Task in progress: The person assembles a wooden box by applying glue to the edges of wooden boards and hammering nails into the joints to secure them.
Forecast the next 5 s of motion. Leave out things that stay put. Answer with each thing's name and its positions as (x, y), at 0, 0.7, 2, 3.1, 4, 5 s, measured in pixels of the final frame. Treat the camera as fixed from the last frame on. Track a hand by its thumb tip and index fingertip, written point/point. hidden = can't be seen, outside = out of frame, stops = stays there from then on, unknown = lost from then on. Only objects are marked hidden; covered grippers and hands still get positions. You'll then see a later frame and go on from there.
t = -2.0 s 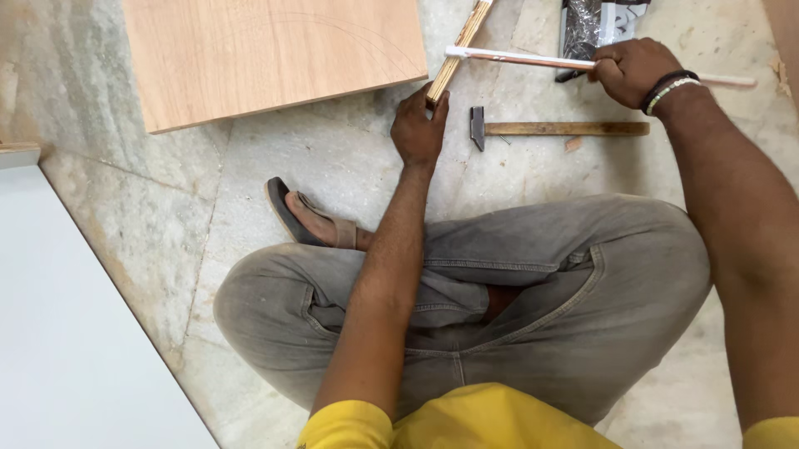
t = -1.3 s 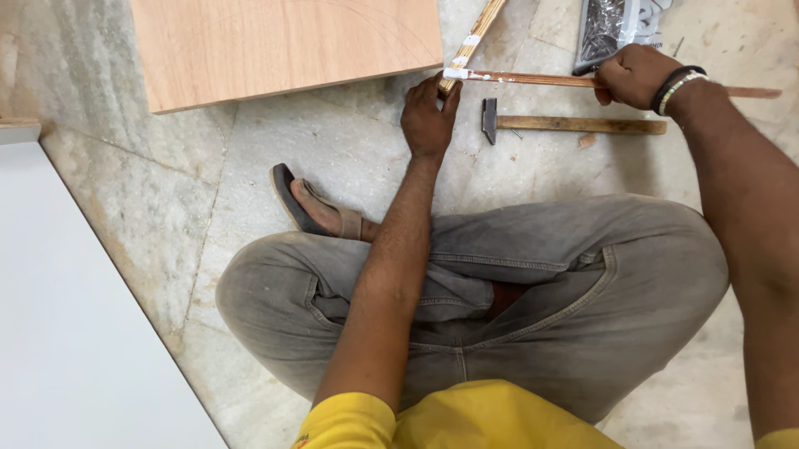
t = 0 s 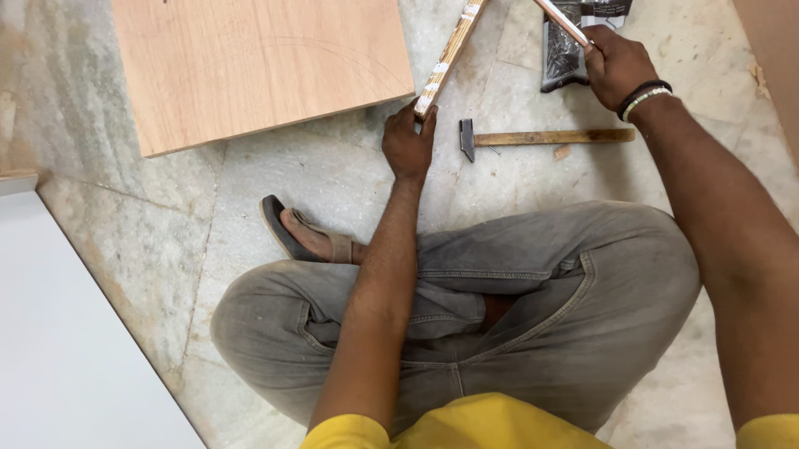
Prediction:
thin wooden glue stick: (577, 35) (575, 59) (535, 140) (588, 41) (565, 44) (589, 4)
left hand: (435, 110)/(420, 100) (436, 107)/(422, 100) (435, 109)/(421, 104) (419, 128)/(407, 131) (426, 122)/(408, 124) (411, 137)/(393, 138)
right hand: (589, 46)/(583, 34) (583, 69)/(576, 54) (541, 149)/(531, 135) (601, 54)/(591, 49) (570, 74)/(571, 60) (600, 31)/(598, 15)

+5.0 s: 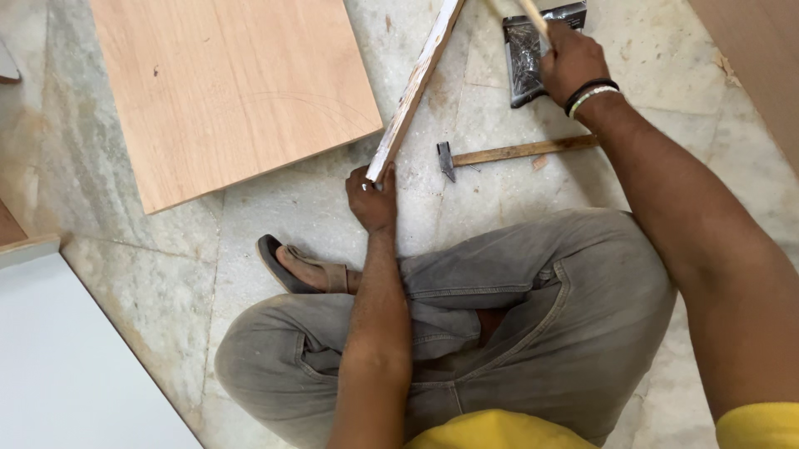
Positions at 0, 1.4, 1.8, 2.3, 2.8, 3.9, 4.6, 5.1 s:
thin wooden glue stick: (541, 25) (533, 28) (536, 31) (529, 66) (524, 64) (582, 92) (579, 118) (577, 191)
narrow plywood board: (424, 69) (422, 73) (421, 75) (444, 52) (466, 54) (453, 55) (452, 60) (450, 65)
left hand: (391, 166)/(375, 168) (389, 170)/(370, 172) (389, 168)/(369, 169) (446, 152)/(428, 173) (465, 141)/(466, 152) (443, 137)/(417, 117) stops
right hand: (555, 48)/(552, 33) (548, 56)/(544, 40) (549, 55)/(543, 38) (529, 48)/(516, 32) (517, 48)/(509, 32) (600, 123)/(586, 90) (600, 142)/(577, 110) (608, 224)/(583, 186)

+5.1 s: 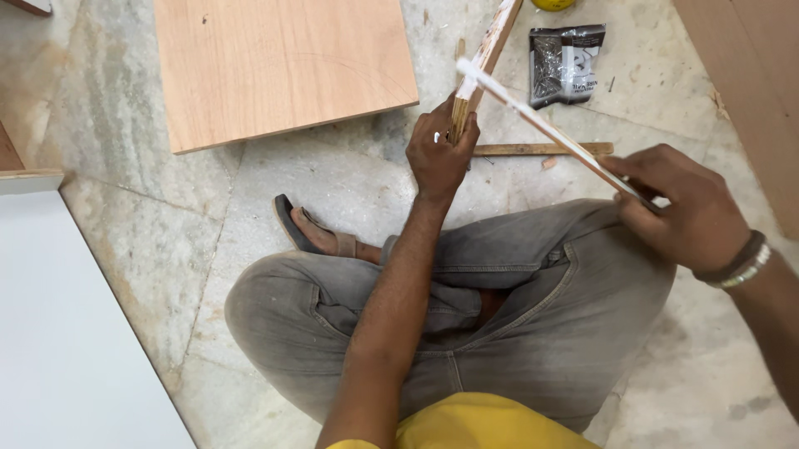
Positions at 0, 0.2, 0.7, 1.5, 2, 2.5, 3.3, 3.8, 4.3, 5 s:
thin wooden glue stick: (597, 166) (560, 155) (490, 154) (614, 90) hidden hidden hidden hidden hidden hidden
narrow plywood board: (492, 47) (495, 42) (500, 43) (505, 33) (471, 48) (367, 125) (331, 138) stops
large plywood panel: (285, 56) (285, 56) (285, 56) (285, 56) (285, 56) (285, 56) (285, 56) (285, 56) (290, 124) (359, 111)
left hand: (472, 116)/(454, 92) (480, 116)/(458, 92) (490, 113)/(471, 85) (483, 122)/(469, 92) (421, 146)/(406, 133) (297, 175)/(275, 155) (231, 170)/(216, 152) (190, 171)/(181, 160) (194, 141)/(196, 139) (211, 146)/(204, 171)
right hand: (621, 198)/(603, 161) (564, 171)/(554, 135) (497, 161)/(479, 139) (616, 111)/(611, 86) (694, 2)/outside unknown

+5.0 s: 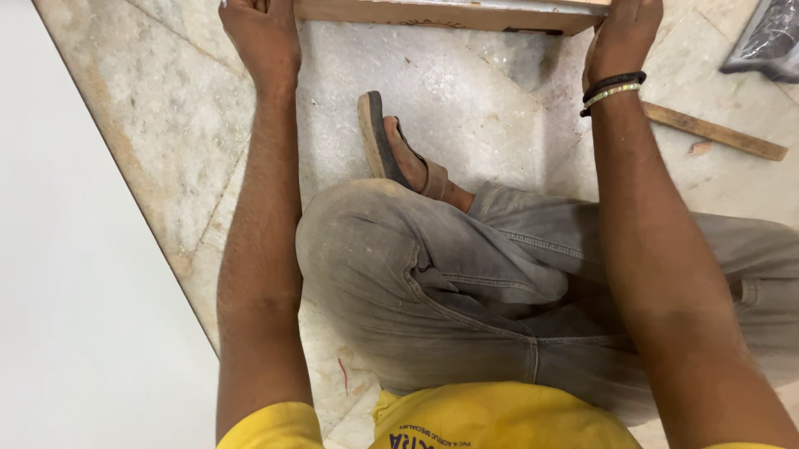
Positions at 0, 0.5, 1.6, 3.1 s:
large plywood panel: (549, 1) (516, 12) (477, 0) outside
left hand: outside/(266, 17) outside outside outside
right hand: outside/(621, 3) outside/(611, 25) outside/(602, 0) (593, 29)/outside

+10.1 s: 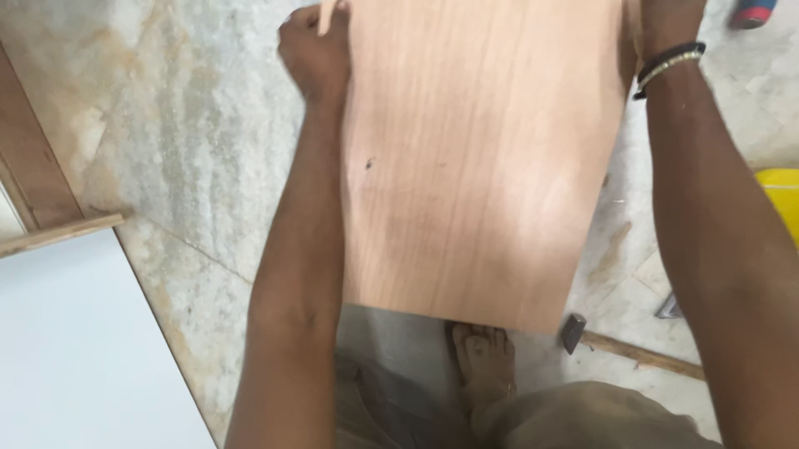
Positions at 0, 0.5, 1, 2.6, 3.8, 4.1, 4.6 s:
large plywood panel: (474, 143) (473, 148) (471, 152) (474, 225) (448, 235) (438, 237) (439, 230)

